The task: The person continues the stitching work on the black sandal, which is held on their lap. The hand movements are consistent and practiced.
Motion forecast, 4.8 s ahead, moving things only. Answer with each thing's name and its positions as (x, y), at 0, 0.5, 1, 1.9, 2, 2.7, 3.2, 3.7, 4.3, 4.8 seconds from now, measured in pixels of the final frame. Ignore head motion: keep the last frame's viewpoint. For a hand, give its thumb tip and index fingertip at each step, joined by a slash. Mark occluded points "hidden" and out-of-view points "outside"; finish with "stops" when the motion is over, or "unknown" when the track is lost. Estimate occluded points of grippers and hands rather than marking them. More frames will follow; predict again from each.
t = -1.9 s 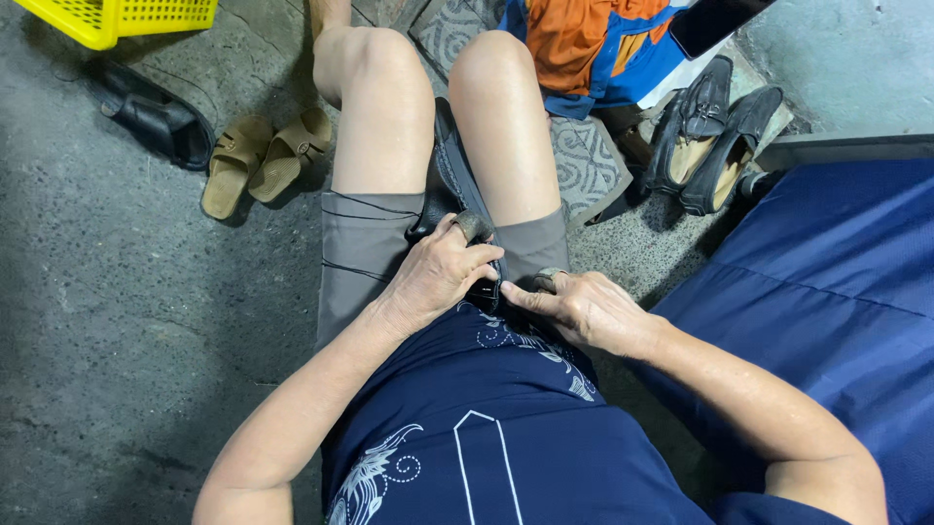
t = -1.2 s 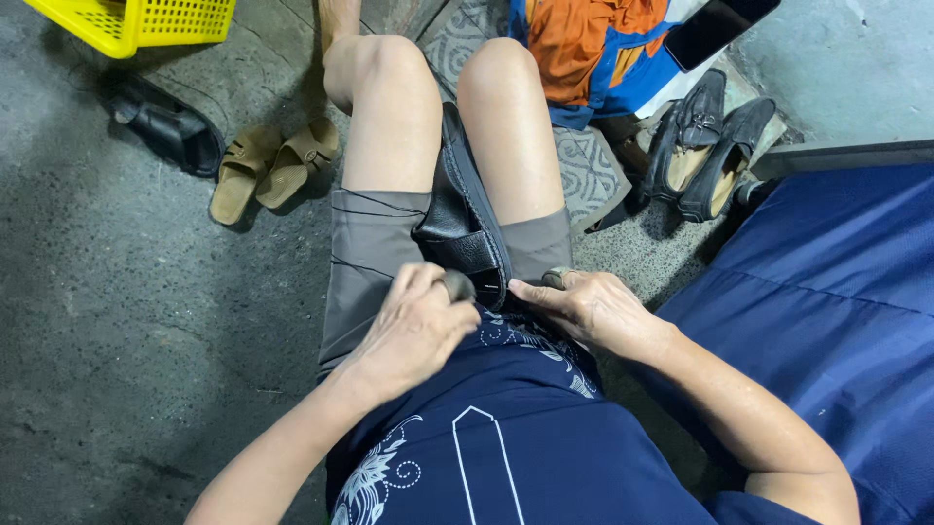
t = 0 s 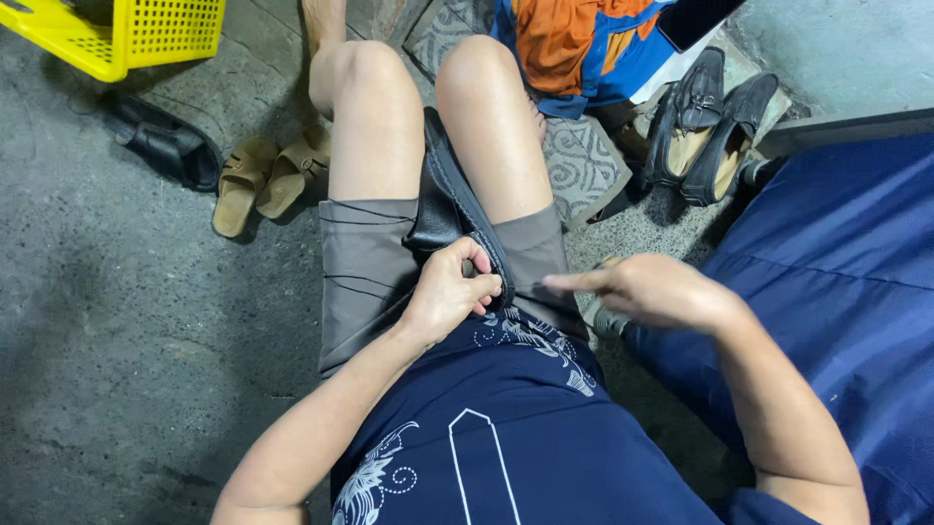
wooden-handled stitching awl: (598, 287) (615, 288) (560, 308) (537, 298) (548, 302) (592, 312) (542, 286) (540, 282) (538, 284) (606, 288)
black sewing thread: (372, 280) (374, 281) (362, 279) (374, 277) (374, 275) (462, 288) (378, 255) (393, 264) (394, 223) (398, 296)
left hand: (499, 284)/(490, 275) (484, 285)/(481, 287) (457, 285)/(456, 265) (470, 298)/(468, 304) (469, 303)/(470, 310) (463, 284)/(457, 296) (475, 298)/(477, 279) (373, 268)/(366, 278) (476, 291)/(473, 308) (228, 336)/(220, 360)
right hand: (604, 299)/(550, 281) (619, 305)/(586, 277) (527, 325)/(533, 301) (501, 271)/(503, 281) (522, 275)/(517, 277) (562, 244)/(550, 263) (509, 288)/(504, 267) (502, 285)/(506, 288) (497, 286)/(497, 289) (552, 278)/(559, 286)

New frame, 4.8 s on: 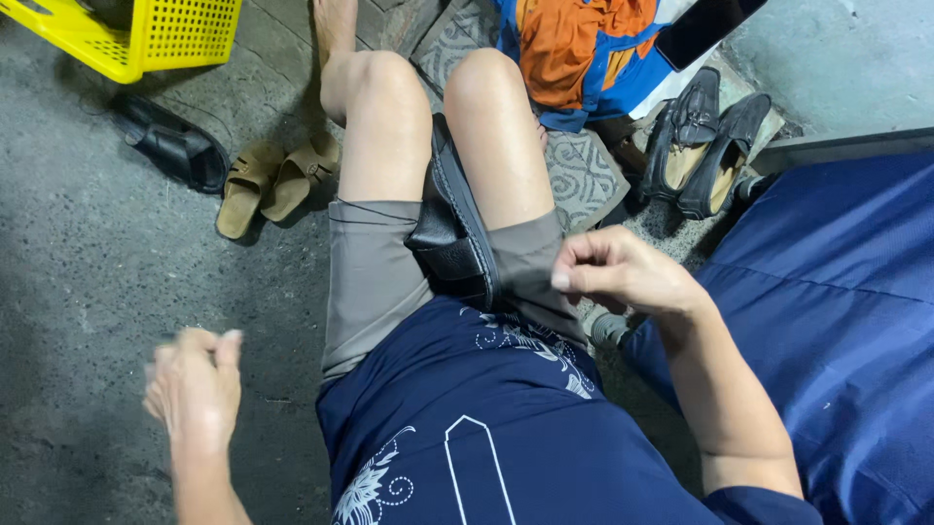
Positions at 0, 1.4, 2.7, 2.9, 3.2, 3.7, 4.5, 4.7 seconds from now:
wooden-handled stitching awl: (606, 292) (557, 298) (555, 301) (557, 295) (552, 292) (535, 294) (564, 291) (566, 292)
black sewing thread: (401, 299) (372, 244) (362, 265) (362, 265) (362, 265) (362, 265) (367, 282) (367, 283)
left hand: (235, 332)/(225, 356) (468, 284)/(470, 277) (483, 270)/(486, 244) (491, 271)/(493, 242) (494, 269)/(492, 242) (490, 263)/(487, 239) (489, 315)/(484, 318) (503, 339)/(510, 338)
right hand: (554, 281)/(560, 289) (544, 318)/(535, 265) (564, 321)/(523, 288) (569, 310)/(519, 282) (556, 308)/(523, 284) (536, 308)/(499, 282) (547, 297)/(529, 274) (549, 300)/(533, 277)

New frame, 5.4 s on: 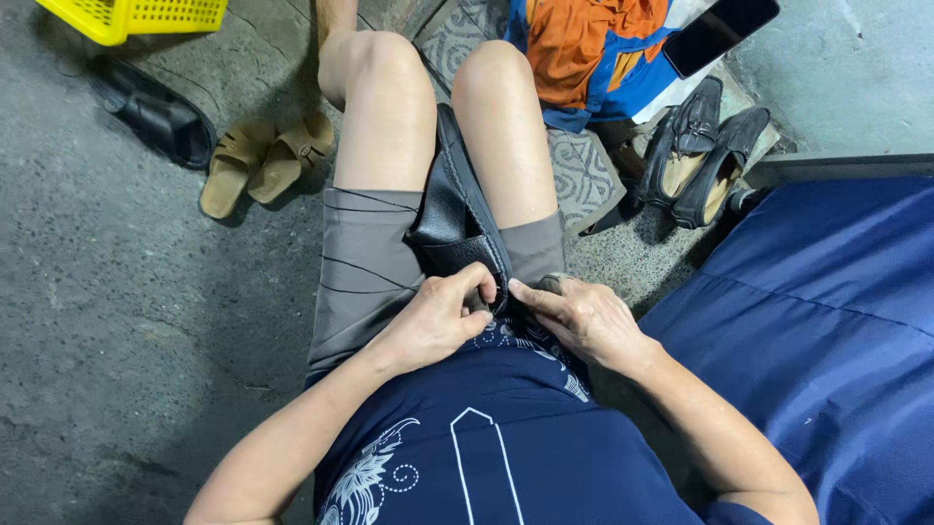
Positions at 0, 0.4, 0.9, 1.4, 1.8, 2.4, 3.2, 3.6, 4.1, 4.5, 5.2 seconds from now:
wooden-handled stitching awl: (547, 303) (544, 304) (612, 301) (552, 294) (547, 297) (541, 307) (532, 306) (564, 304) (562, 305) (547, 305) (606, 303)
black sewing thread: (372, 271) (368, 271) (382, 275) (369, 283) (385, 273) (394, 271) (490, 279) (499, 288) (541, 270) (509, 285) (481, 289)
left hand: (486, 318)/(489, 301) (490, 304)/(487, 295) (509, 278)/(498, 276) (469, 267)/(475, 249) (492, 283)/(485, 290) (482, 298)/(478, 305) (496, 280)/(499, 281) (483, 291)/(487, 293) (471, 321)/(484, 305) (490, 300)/(504, 283) (469, 288)/(471, 289)
right hand: (539, 313)/(509, 287) (544, 316)/(510, 288) (607, 316)/(576, 281) (520, 298)/(516, 293) (524, 279)/(516, 277) (517, 252)/(511, 267) (502, 285)/(496, 290) (529, 296)/(517, 288) (535, 289)/(534, 286) (509, 297)/(500, 282) (606, 235)/(589, 249)

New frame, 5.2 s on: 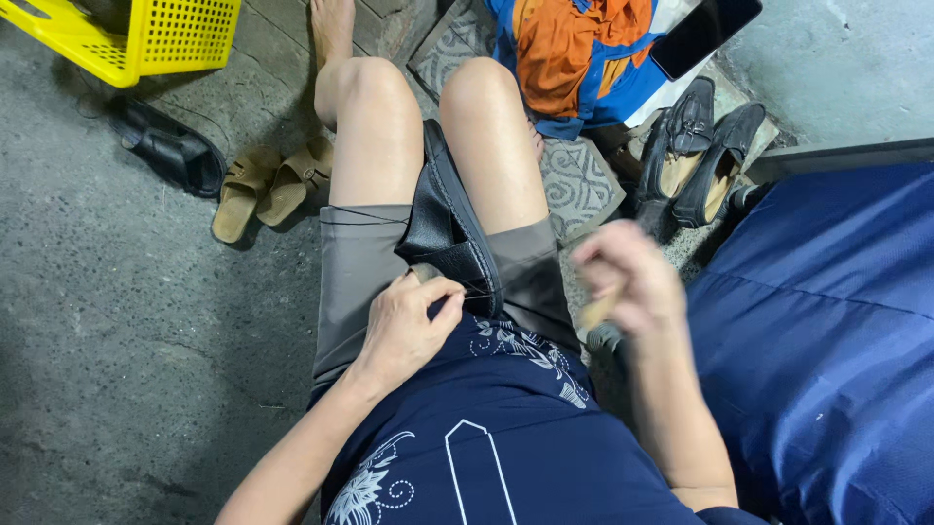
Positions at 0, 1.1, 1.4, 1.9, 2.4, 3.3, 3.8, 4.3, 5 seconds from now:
black cross-strap sandal: (450, 223) (450, 223) (450, 223) (450, 223) (448, 224) (511, 247) (512, 255) (505, 249) (501, 261)
wooden-handled stitching awl: (598, 303) (538, 287) (539, 292) (536, 298) (523, 309) (605, 246) (607, 243) (605, 231) (602, 224)
black sewing thread: (474, 295) (438, 281) (432, 282) (441, 275) (423, 266) (334, 246) stops
left hand: (462, 295)/(465, 296) (402, 281)/(396, 286) (432, 276)/(434, 298) (475, 296)/(472, 309) (456, 287)/(458, 298) (471, 248)/(465, 209) (460, 266)/(457, 236) (447, 266)/(445, 242) (443, 290)/(436, 262)
right hand: (595, 236)/(578, 251) (503, 285)/(503, 283) (499, 287)/(498, 286) (494, 290)/(489, 290) (476, 323)/(484, 259) (626, 182)/(585, 185) (634, 179)/(584, 182) (619, 173)/(583, 165) (626, 153)/(579, 157)

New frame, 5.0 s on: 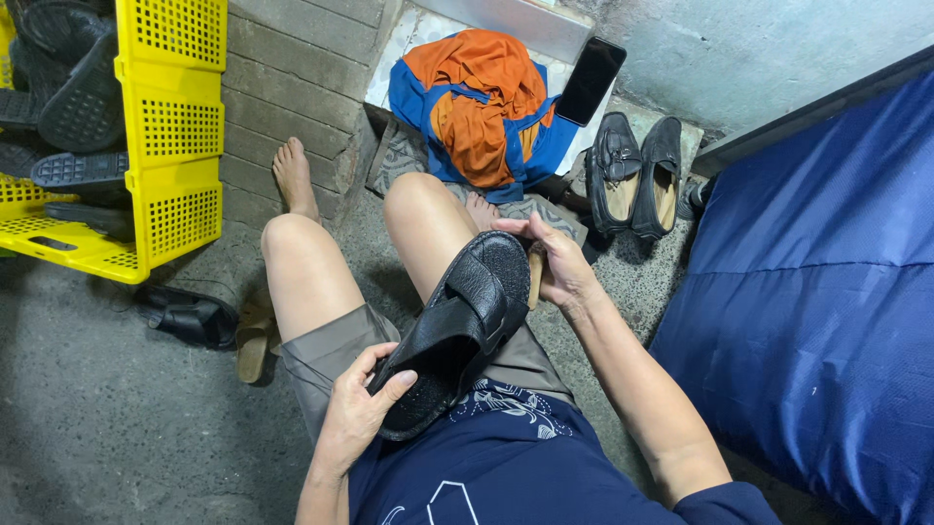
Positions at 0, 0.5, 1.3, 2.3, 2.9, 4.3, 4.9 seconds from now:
black cross-strap sandal: (454, 334) (452, 337) (449, 342) (401, 253) (410, 293) (400, 295) (403, 306)
wooden-handled stitching awl: (536, 274) (533, 272) (532, 280) (517, 313) (468, 281) (460, 273) (441, 313)
black sewing thread: (314, 367) (314, 367) (314, 367) (314, 367) (314, 367) (314, 367) (318, 275)
left hand: (412, 375)/(405, 351) (408, 377)/(401, 354) (405, 386)/(399, 359) (299, 277)/(255, 239) (391, 248)/(396, 229) (390, 304)/(369, 274) (403, 307)/(392, 311)
right hand: (531, 212)/(497, 226) (528, 211)/(495, 225) (512, 243)/(494, 228) (484, 314)/(475, 300) (413, 287)/(417, 241) (425, 294)/(434, 264) (425, 294)/(438, 305)

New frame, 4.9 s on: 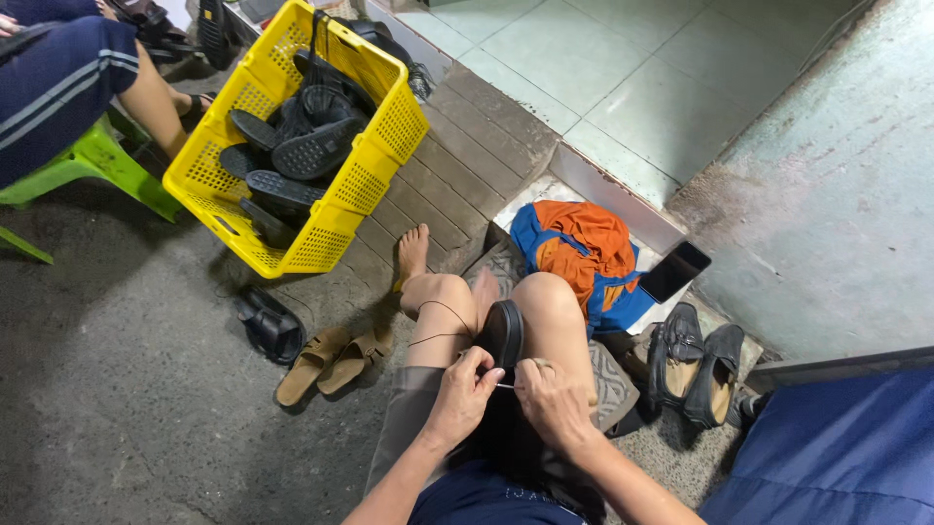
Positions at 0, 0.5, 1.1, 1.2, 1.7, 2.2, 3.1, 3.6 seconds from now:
black cross-strap sandal: (501, 372) (501, 366) (501, 378) (504, 382) (498, 374) (503, 378) (504, 351) (500, 355)
wooden-handled stitching awl: (528, 391) (531, 395) (570, 357) (549, 362) (530, 348) (541, 327) (538, 373) (537, 377)
black sewing thread: (445, 321) (446, 332) (469, 341) (468, 364) (447, 365) hidden hidden hidden
left hand: (499, 373)/(490, 373) (508, 371)/(502, 359) (457, 327)/(473, 347) (402, 335)/(416, 343) (366, 408)/(366, 413) unknown
right hand: (521, 370)/(528, 383) (509, 385)/(516, 398) (546, 350)/(547, 325) (518, 356)/(525, 324) (491, 340)/(514, 290) (524, 332)/(518, 303) (531, 391)/(523, 357) (535, 393)/(524, 363)

